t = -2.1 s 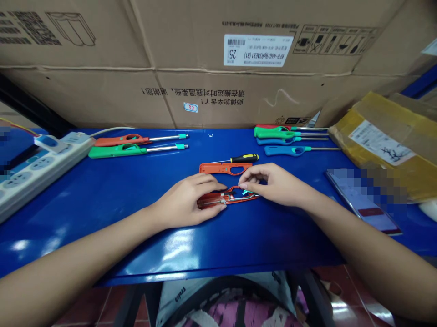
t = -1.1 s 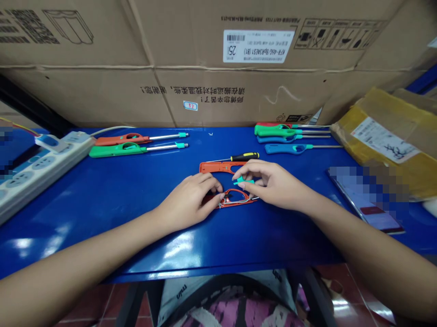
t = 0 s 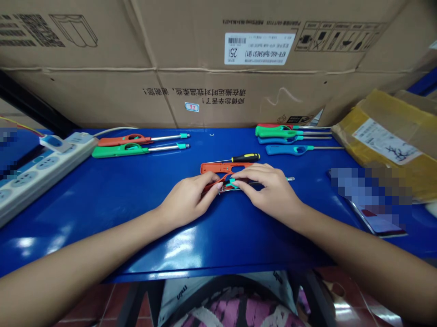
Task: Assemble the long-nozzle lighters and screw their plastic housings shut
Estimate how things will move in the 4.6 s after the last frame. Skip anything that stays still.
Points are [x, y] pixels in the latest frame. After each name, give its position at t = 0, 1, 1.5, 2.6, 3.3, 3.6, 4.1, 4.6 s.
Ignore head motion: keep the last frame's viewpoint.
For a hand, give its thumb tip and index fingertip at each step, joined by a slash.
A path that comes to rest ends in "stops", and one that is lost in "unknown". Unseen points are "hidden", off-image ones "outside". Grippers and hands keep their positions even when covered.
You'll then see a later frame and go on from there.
teal plastic trigger piece: [232, 183] [232, 180] [230, 182] [228, 186] [228, 186] [228, 185] [228, 188] [223, 188]
left hand: [221, 186]/[220, 189] [218, 185]/[218, 183] [218, 187]/[220, 185] [224, 192]/[213, 187] [224, 191]/[213, 187] [224, 190]/[214, 187] [223, 193]/[215, 189] [221, 189]/[210, 191]
right hand: [236, 181]/[231, 182] [237, 184]/[238, 169] [243, 183]/[234, 184] [231, 192]/[235, 185] [231, 193]/[241, 188] [230, 194]/[242, 188] [236, 192]/[238, 191] [249, 199]/[252, 187]

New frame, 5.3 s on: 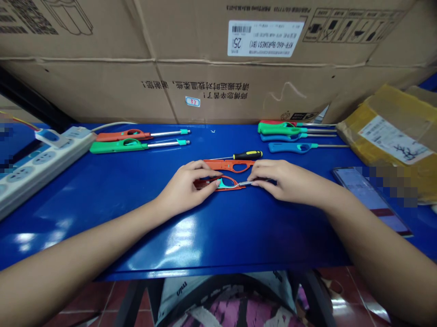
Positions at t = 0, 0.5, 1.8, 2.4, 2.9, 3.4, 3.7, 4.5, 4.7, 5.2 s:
open orange long-nozzle lighter body: [223, 184] [222, 184] [223, 182] [222, 183] [223, 181] [227, 180] [228, 179] [232, 180] stops
teal plastic trigger piece: [222, 184] [222, 184] [224, 183] [223, 183] [225, 180] [230, 182] [231, 180] [233, 179] stops
left hand: [219, 182]/[224, 175] [220, 182]/[224, 176] [219, 185]/[220, 185] [220, 186]/[220, 189] [221, 193]/[222, 190] [225, 205]/[230, 182] [225, 207]/[234, 180] [211, 184]/[222, 178] [213, 191]/[226, 179] [224, 202]/[236, 188]
right hand: [255, 182]/[250, 187] [253, 183]/[249, 188] [239, 185]/[237, 181] [237, 184]/[234, 186] [240, 178]/[238, 177] [243, 179]/[248, 184] [243, 181]/[248, 179] [244, 182]/[244, 185] [246, 180]/[247, 183] [240, 188]/[242, 186]

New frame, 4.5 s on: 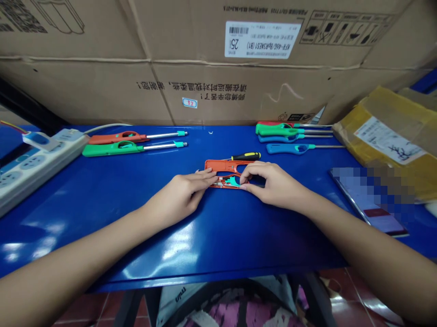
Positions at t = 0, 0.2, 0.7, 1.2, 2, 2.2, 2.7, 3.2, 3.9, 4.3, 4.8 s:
left hand: [210, 187]/[221, 181] [212, 194]/[225, 181] [223, 205]/[235, 191] [224, 205]/[233, 189] [221, 205]/[235, 189] [222, 205]/[234, 188] [222, 204]/[234, 185] [209, 179]/[210, 178] [209, 181]/[206, 187] [204, 186]/[208, 186] [210, 190]/[213, 187]

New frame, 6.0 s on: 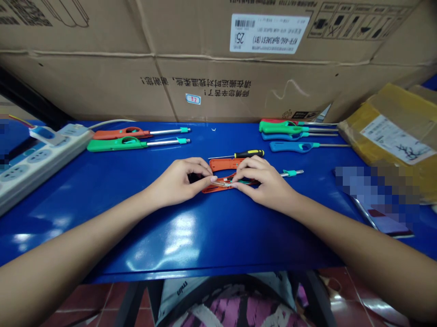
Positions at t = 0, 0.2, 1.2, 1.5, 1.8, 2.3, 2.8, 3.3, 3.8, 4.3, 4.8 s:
left hand: [220, 180]/[218, 185] [219, 181]/[218, 186] [217, 190]/[216, 190] [219, 191]/[218, 190] [218, 191]/[217, 190] [218, 189]/[221, 187] [218, 186]/[223, 179] [220, 181]/[224, 180] [219, 183]/[224, 180] [218, 187]/[220, 185] [215, 188]/[223, 186]

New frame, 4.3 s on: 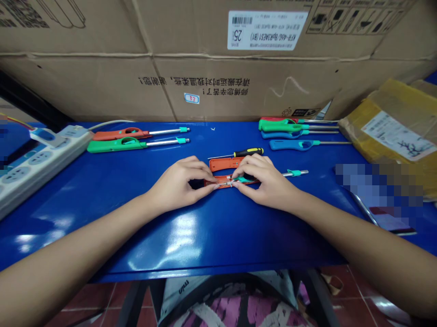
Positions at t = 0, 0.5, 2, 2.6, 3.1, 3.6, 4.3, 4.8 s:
open orange long-nozzle lighter body: [236, 181] [237, 180] [246, 180] [245, 180] [239, 181] stops
left hand: [217, 186]/[219, 184] [214, 187]/[222, 185] [223, 190]/[228, 174] [223, 189]/[229, 176] [217, 185]/[230, 181] [217, 188]/[225, 185] stops
right hand: [235, 183]/[234, 182] [237, 177]/[238, 178] [230, 185]/[222, 183] [229, 185]/[222, 189] [254, 174]/[245, 177] [243, 181]/[238, 182] [237, 186]/[230, 183] [237, 186]/[233, 185]

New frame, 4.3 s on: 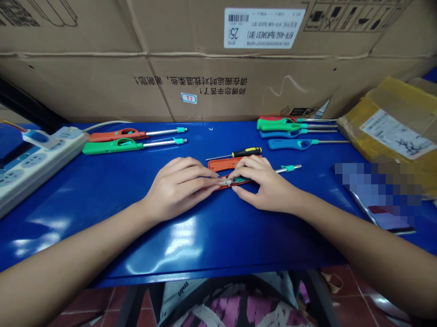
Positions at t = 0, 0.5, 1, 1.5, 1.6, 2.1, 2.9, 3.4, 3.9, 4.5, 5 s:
left hand: [215, 189]/[220, 184] [217, 190]/[223, 183] [218, 189]/[221, 183] [218, 189]/[221, 183] [217, 189]/[221, 183] [220, 191]/[225, 186] [219, 190]/[223, 185] [220, 187]/[222, 184] [215, 184]/[222, 182] [214, 184]/[220, 181] [209, 178]/[213, 174]
right hand: [235, 187]/[228, 184] [235, 187]/[231, 186] [233, 186]/[232, 186] [234, 186]/[234, 186] [235, 184]/[236, 186] [236, 184]/[238, 191] [233, 182]/[232, 184] [243, 169]/[236, 168] [245, 169]/[238, 170] [233, 187]/[223, 182] [240, 192]/[226, 181]

